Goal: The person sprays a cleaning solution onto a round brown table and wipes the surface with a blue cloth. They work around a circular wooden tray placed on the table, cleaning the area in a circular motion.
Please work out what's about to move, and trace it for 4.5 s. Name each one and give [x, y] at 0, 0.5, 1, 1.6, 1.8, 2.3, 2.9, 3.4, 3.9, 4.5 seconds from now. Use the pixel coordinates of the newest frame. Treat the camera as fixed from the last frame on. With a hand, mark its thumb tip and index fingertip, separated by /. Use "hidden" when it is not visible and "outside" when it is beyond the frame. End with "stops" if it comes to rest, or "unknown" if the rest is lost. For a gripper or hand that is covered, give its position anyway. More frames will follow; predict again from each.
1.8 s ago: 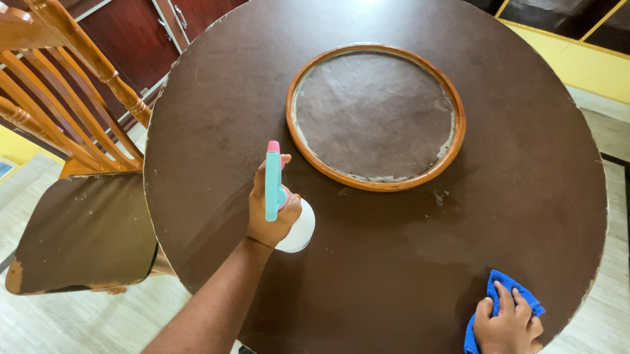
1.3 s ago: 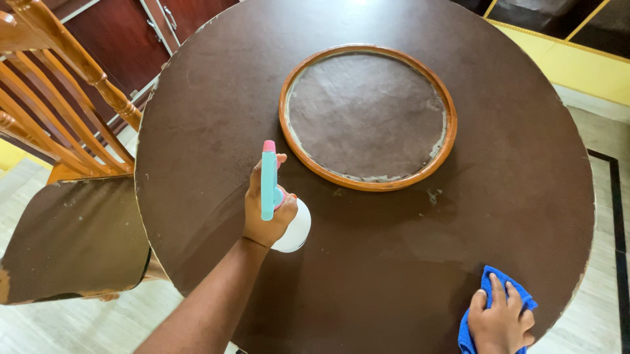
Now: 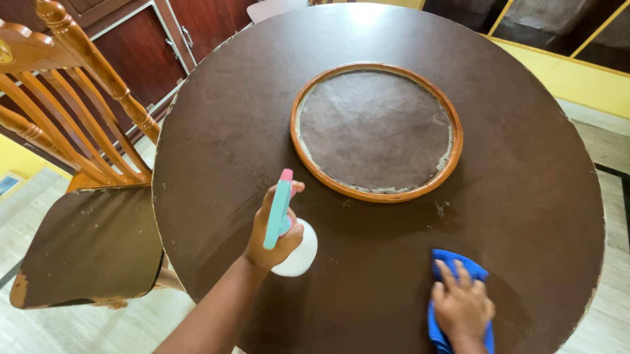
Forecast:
white spray bottle with teal and pink trigger head: [286, 230] [279, 317] [294, 311] [294, 271] [286, 246] [290, 239] [289, 230] [294, 219] [302, 220] [300, 225]
blue cloth: [460, 297] [494, 308] [495, 308] [503, 299] [493, 287] [391, 282] [407, 251] [440, 240] [535, 330] outside
left hand: [298, 225]/[296, 187] [313, 331]/[335, 306] [331, 327]/[343, 307] [317, 272]/[333, 249] [300, 241]/[314, 200] [300, 238]/[290, 191] [304, 234]/[293, 186] [307, 222]/[296, 177] [316, 221]/[306, 177] [309, 221]/[301, 177]
right hand: [440, 287]/[441, 264] [472, 297]/[479, 277] [472, 297]/[479, 277] [479, 286]/[479, 264] [471, 266]/[475, 249] [364, 273]/[357, 252] [386, 237]/[383, 220] [423, 224]/[422, 208] [522, 306]/[531, 291] outside

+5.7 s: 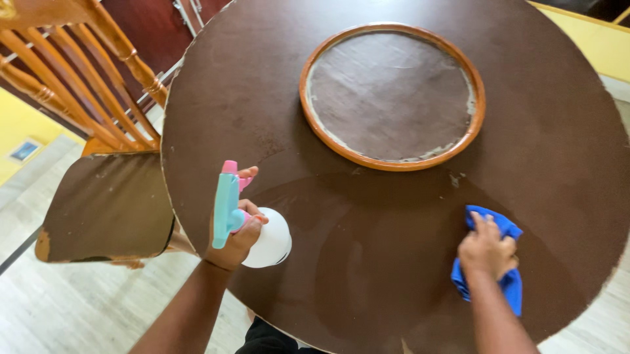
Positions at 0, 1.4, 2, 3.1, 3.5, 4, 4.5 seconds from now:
white spray bottle with teal and pink trigger head: [248, 221] [219, 216] [159, 193] [154, 141] [164, 135] stops
blue cloth: [489, 258] [355, 312] [404, 230] [278, 242] [315, 210] [427, 216] [360, 209]
left hand: [259, 220]/[237, 167] [222, 209]/[189, 157] [166, 185]/[134, 136] [163, 136]/[137, 94] [175, 132]/[158, 93] stops
right hand: [472, 234]/[474, 214] [326, 346]/[310, 337] [384, 216]/[377, 198] [254, 244]/[245, 222] [296, 200]/[292, 179] [413, 197]/[420, 187] [349, 187]/[357, 170]

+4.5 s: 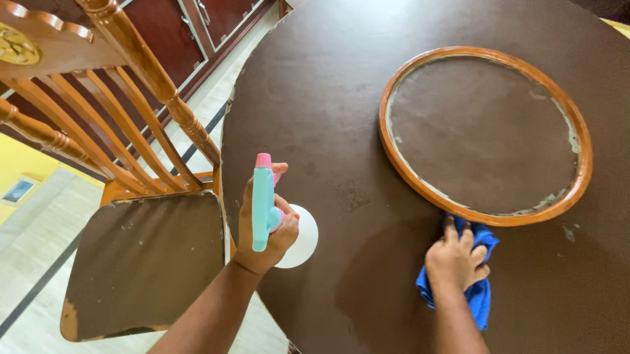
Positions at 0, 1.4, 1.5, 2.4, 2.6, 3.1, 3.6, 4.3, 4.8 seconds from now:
white spray bottle with teal and pink trigger head: [280, 218] [277, 223] [278, 223] [296, 255] [299, 255] [303, 262] stops
blue cloth: [460, 268] [418, 235] [414, 232] [424, 296] [452, 304] [413, 312] outside outside outside
left hand: [292, 218]/[275, 167] [290, 219]/[270, 169] [290, 221]/[271, 169] [307, 244]/[288, 196] [308, 242]/[290, 196] [312, 244]/[294, 202] [307, 243]/[291, 202] [311, 247]/[296, 202] [313, 250]/[296, 201]
right hand: [442, 242]/[449, 222] [395, 219]/[392, 196] [391, 217]/[390, 193] [398, 282]/[389, 260] [424, 285]/[418, 262] [384, 305]/[371, 281] outside [542, 337]/[542, 310] outside/[581, 340]

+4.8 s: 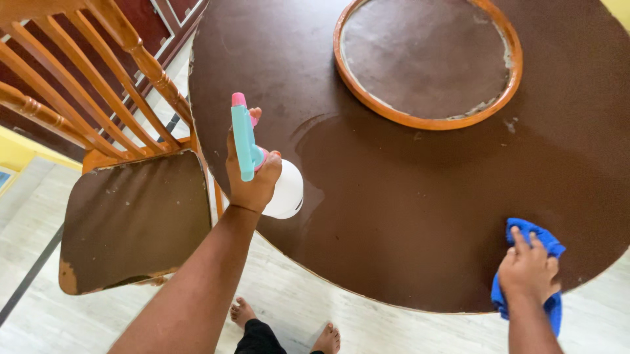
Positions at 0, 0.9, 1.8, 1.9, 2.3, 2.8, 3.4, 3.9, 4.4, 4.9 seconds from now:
white spray bottle with teal and pink trigger head: [266, 165] [265, 155] [240, 106] [241, 104] [244, 106] [249, 106] [252, 110] [254, 110] [238, 113] [238, 113]
blue cloth: [529, 273] [335, 256] [339, 223] [353, 217] [350, 211] [305, 244] [391, 299] [379, 289] [372, 262] [353, 223]
left hand: [273, 157]/[252, 114] [275, 144]/[258, 102] [263, 103]/[247, 54] [264, 102]/[246, 54] [267, 103]/[244, 55] [269, 102]/[253, 56] [274, 106]/[255, 62] [275, 105]/[258, 58] [247, 135]/[226, 74] [122, 107]/[84, 52]
right hand: [513, 250]/[516, 230] [316, 257]/[302, 240] [322, 228]/[312, 208] [338, 212]/[333, 194] [340, 203]/[338, 183] [287, 249]/[276, 233] [371, 295]/[362, 275] [360, 281]/[355, 262] [357, 244]/[357, 226] [282, 113]/[293, 73]

